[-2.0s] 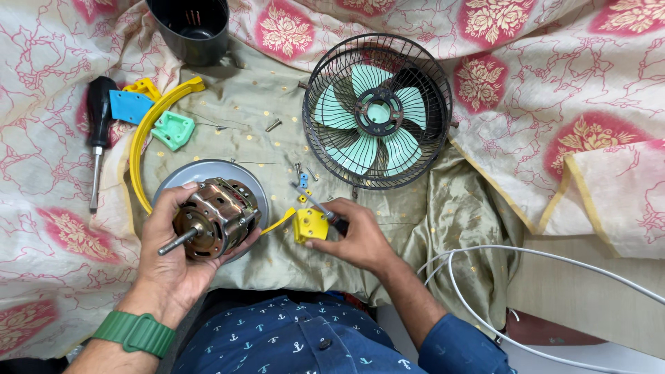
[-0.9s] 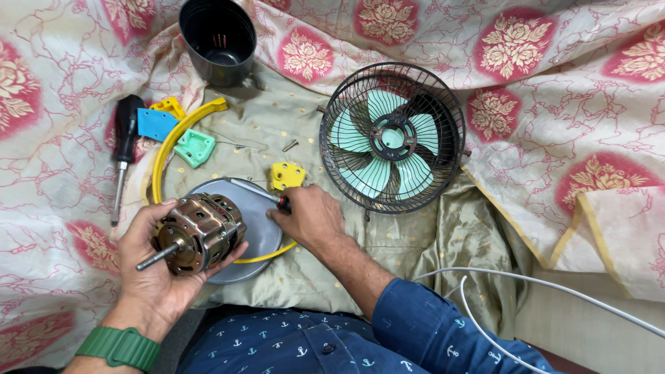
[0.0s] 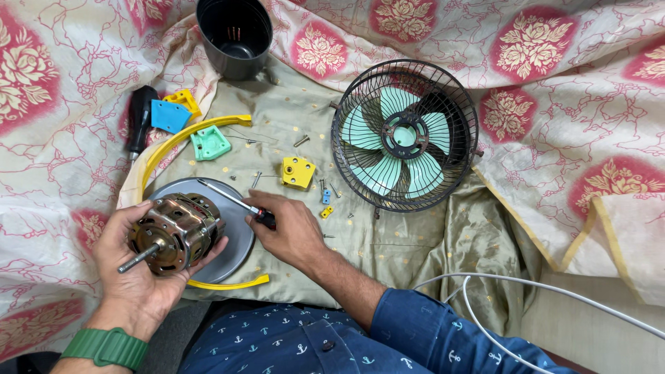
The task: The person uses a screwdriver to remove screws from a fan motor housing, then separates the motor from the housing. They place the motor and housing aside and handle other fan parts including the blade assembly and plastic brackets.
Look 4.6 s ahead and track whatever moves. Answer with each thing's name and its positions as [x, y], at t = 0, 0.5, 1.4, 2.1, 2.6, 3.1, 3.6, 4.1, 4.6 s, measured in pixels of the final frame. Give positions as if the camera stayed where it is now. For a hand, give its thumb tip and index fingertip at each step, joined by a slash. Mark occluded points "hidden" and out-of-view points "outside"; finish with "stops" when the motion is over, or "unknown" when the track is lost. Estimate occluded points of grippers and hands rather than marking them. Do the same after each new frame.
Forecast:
metal fan motor: [178, 233] [188, 229] [201, 221] [215, 225] [223, 232] [221, 232] [223, 233] [248, 223] [278, 209]
red and black screwdriver: [253, 211] [269, 209] [301, 161] [469, 199] [441, 211] [413, 199] [391, 176] [460, 152] [444, 137]
fan cage with mint blades: [404, 135] [404, 135] [404, 135] [404, 135] [403, 137] [375, 115] [335, 112] [328, 115] [328, 115]
left hand: [143, 206]/[178, 199] [153, 203]/[188, 196] [166, 194]/[202, 185] [182, 194]/[217, 186] [192, 201]/[227, 196] [189, 199]/[225, 193] [189, 201]/[226, 195] [227, 193]/[254, 192] [264, 180]/[285, 175]
right hand: [247, 220]/[243, 199] [266, 223]/[269, 202] [285, 176]/[304, 133] [446, 181]/[454, 182] [437, 184]/[429, 200] [386, 190]/[386, 195] [363, 168]/[365, 176] [440, 152]/[442, 153] [435, 142]/[447, 143]

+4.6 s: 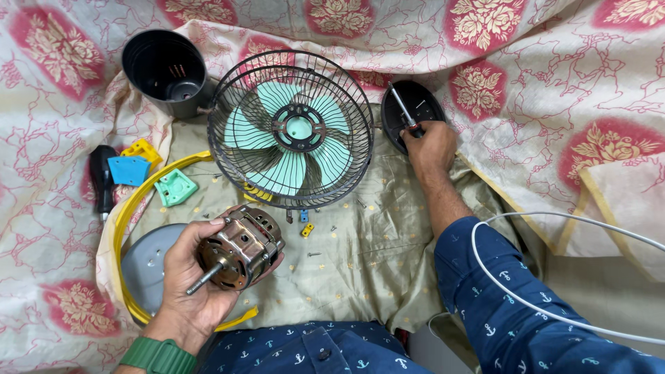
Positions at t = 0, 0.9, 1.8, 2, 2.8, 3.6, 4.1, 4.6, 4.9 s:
metal fan motor: [240, 247] [262, 241] [232, 261] [228, 261] [218, 260] [222, 259] [225, 261] [228, 265] [232, 269]
red and black screwdriver: [412, 125] [385, 165] [312, 192] [302, 196] [294, 203] [294, 203] [295, 203] [296, 206] [302, 206]
left hand: [216, 223]/[243, 209] [241, 212]/[277, 205] [237, 256]/[236, 213] [242, 259]/[237, 214] [243, 270]/[230, 217] [249, 268]/[236, 218] [249, 267]/[239, 216] [245, 266]/[243, 218] [248, 271]/[251, 224]
right hand: [403, 132]/[416, 130] [359, 172]/[350, 164] [277, 220]/[273, 210] [267, 229]/[268, 221] [260, 236]/[261, 230] [263, 241]/[264, 229] [265, 236]/[266, 229] [266, 236]/[270, 232] [269, 235]/[275, 238]

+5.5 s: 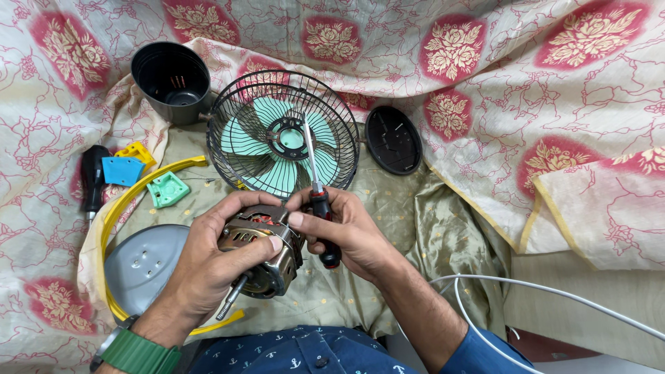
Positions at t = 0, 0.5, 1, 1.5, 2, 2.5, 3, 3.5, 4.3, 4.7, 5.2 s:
metal fan motor: [262, 247] [265, 249] [257, 243] [259, 242] [267, 249] [271, 245] [275, 241] [272, 247] [273, 251] [275, 251] [255, 214]
red and black screwdriver: [319, 194] [313, 194] [312, 197] [313, 195] [310, 195] [317, 192] [320, 191] [313, 194] [311, 200] [310, 196] [308, 210]
left hand: [272, 244]/[276, 209] [276, 248]/[281, 210] [267, 238]/[273, 203] [272, 237]/[279, 202] [282, 244]/[288, 209] [282, 238]/[288, 203] [282, 230]/[290, 198] [284, 236]/[289, 204] [283, 236]/[289, 207] [283, 236]/[288, 207] [246, 193]/[254, 193]
right hand: [296, 214]/[292, 212] [292, 199]/[291, 211] [297, 206]/[288, 208] [292, 208]/[290, 209] [282, 206]/[292, 215] [299, 200]/[295, 206] [309, 198]/[301, 200] [290, 202]/[294, 208] [292, 206]/[289, 210] [293, 198]/[284, 207] [272, 230]/[281, 201]

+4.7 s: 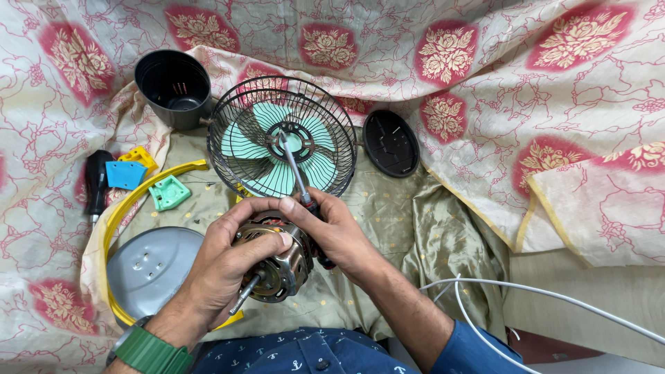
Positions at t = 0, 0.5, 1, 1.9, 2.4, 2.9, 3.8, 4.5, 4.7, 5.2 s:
metal fan motor: [272, 255] [252, 218] [263, 230] [209, 228] [212, 229] [209, 227] [201, 228] [202, 228] [201, 229] [195, 233]
red and black screwdriver: [306, 201] [305, 214] [314, 211] [284, 224] [283, 225] [282, 227] [277, 235] [279, 236] [276, 242] [269, 248]
left hand: [280, 240]/[284, 212] [243, 197]/[251, 198] [273, 223]/[254, 192] [234, 230]/[195, 202] [238, 234]/[201, 207] [235, 232]/[199, 207] [228, 235]/[196, 207] [229, 238]/[199, 210] [228, 239]/[199, 211] [220, 246]/[195, 212]
right hand: [290, 202]/[280, 211] [269, 234]/[278, 206] [288, 236]/[284, 206] [293, 236]/[289, 215] [291, 237]/[288, 217] [291, 240]/[289, 220] [288, 236]/[289, 242] [282, 246]/[286, 232] [285, 244]/[284, 252] [285, 243]/[280, 261]

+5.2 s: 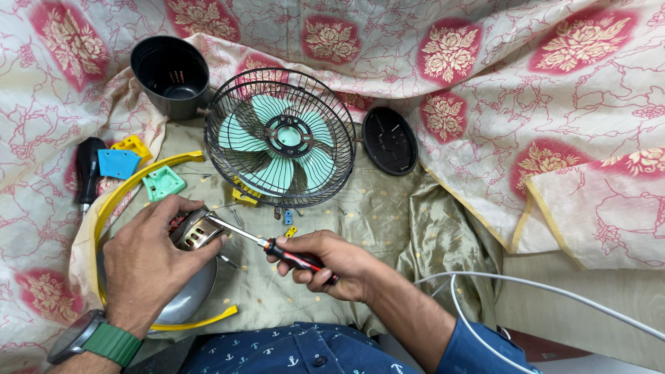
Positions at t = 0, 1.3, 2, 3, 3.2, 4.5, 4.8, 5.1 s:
metal fan motor: [195, 230] [191, 226] [197, 223] [212, 206] [219, 208] [216, 220] [197, 219] [194, 219]
red and black screwdriver: [269, 246] [263, 246] [263, 246] [282, 209] [283, 202] [291, 207] [290, 217] [284, 219]
left hand: [220, 243]/[196, 209] [216, 240]/[192, 205] [224, 236]/[198, 202] [188, 193]/[212, 194] [197, 199]/[210, 197] [240, 228]/[208, 187] [218, 225]/[186, 187] [217, 227]/[185, 187]
right hand: [285, 242]/[280, 260] [274, 249]/[268, 261] [269, 254]/[255, 231] [245, 227]/[254, 221] [237, 228]/[253, 209] [295, 235]/[285, 198] [299, 237]/[296, 205] [294, 239]/[291, 212]

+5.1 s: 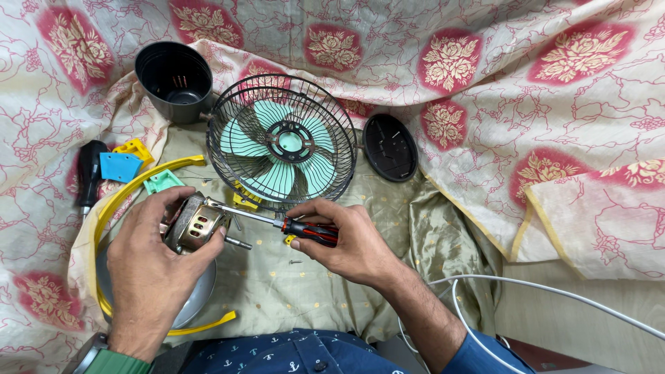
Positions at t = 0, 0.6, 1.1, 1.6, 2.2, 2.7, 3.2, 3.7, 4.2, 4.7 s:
metal fan motor: [195, 223] [196, 225] [191, 233] [190, 237] [177, 218] [178, 225] [179, 231] [178, 230] [181, 222] [175, 216]
red and black screwdriver: [285, 224] [283, 225] [279, 233] [276, 243] [266, 240] [265, 247] [267, 248] [267, 251] [271, 253] [282, 235]
left hand: [218, 231]/[187, 190] [219, 233]/[192, 194] [213, 241]/[189, 202] [213, 247]/[189, 206] [204, 233]/[168, 180] [203, 239]/[165, 185] [203, 242]/[171, 201] [205, 241]/[169, 202] [208, 239]/[175, 196] [172, 203]/[157, 185]
right hand: [294, 244]/[292, 217] [293, 246]/[289, 218] [286, 251]/[280, 222] [283, 246]/[284, 260] [268, 256]/[278, 240] [269, 270]/[279, 247] [277, 254]/[275, 255] [271, 267]/[273, 267] [284, 254]/[270, 272] [290, 246]/[286, 236]

